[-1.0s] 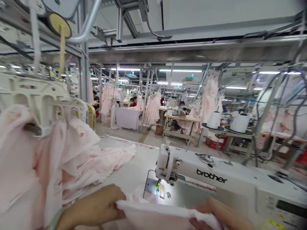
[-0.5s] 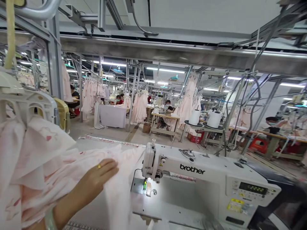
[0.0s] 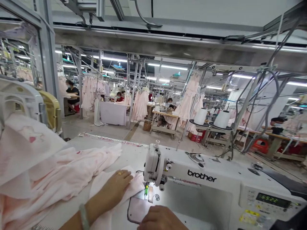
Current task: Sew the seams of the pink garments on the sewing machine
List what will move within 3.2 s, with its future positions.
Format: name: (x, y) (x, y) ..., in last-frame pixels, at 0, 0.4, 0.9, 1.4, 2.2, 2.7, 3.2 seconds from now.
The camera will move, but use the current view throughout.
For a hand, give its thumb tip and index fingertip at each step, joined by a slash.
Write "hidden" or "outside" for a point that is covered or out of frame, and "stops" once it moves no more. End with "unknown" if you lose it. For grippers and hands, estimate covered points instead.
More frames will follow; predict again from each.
pink printed garment with ruffle: (113, 201) (112, 197) (96, 211) (110, 213) (112, 214) (131, 223) (112, 215)
left hand: (130, 190)/(129, 178) (125, 212)/(136, 192) (125, 181)/(126, 166) unknown
right hand: outside/(140, 229) (147, 223)/(145, 214) (150, 217)/(147, 212) (150, 226)/(146, 213) outside (135, 228)/(142, 222) (132, 215)/(124, 209)

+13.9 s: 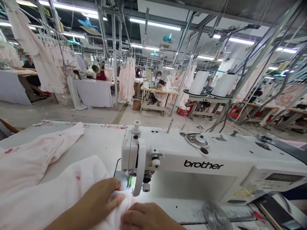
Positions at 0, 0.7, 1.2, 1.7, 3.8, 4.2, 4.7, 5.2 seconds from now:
pink printed garment with ruffle: (72, 192) (70, 192) (69, 194) (70, 192) (68, 202) (63, 194) (68, 198) (69, 187)
right hand: outside/(123, 229) (124, 217)/(128, 204) (125, 219)/(130, 208) (131, 203)/(135, 200) unknown

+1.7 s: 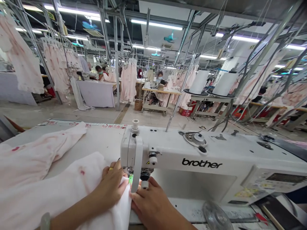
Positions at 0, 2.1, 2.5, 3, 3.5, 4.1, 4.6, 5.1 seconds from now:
pink printed garment with ruffle: (72, 188) (70, 197) (65, 190) (70, 193) (71, 183) (69, 187) (73, 187) (72, 187)
left hand: (130, 176)/(123, 180) outside/(133, 216) (120, 198)/(127, 181) (128, 199)/(119, 189) (127, 186)/(119, 182) (128, 202)/(118, 198) (126, 213)/(129, 200) (119, 217)/(116, 215)

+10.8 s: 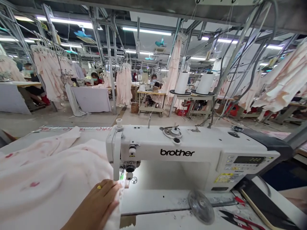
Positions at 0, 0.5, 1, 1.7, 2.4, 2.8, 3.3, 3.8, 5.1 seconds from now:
pink printed garment with ruffle: (62, 185) (62, 184) (61, 182) (61, 185) (63, 181) (58, 185) (55, 182) (52, 188) (54, 186)
left hand: (117, 199)/(122, 181) (113, 195)/(124, 181) (115, 201)/(124, 181) (121, 205)/(112, 198) (118, 196)/(125, 180) (115, 197)/(123, 181) (116, 194)/(118, 181) (118, 201)/(117, 192) (115, 203)/(114, 190)

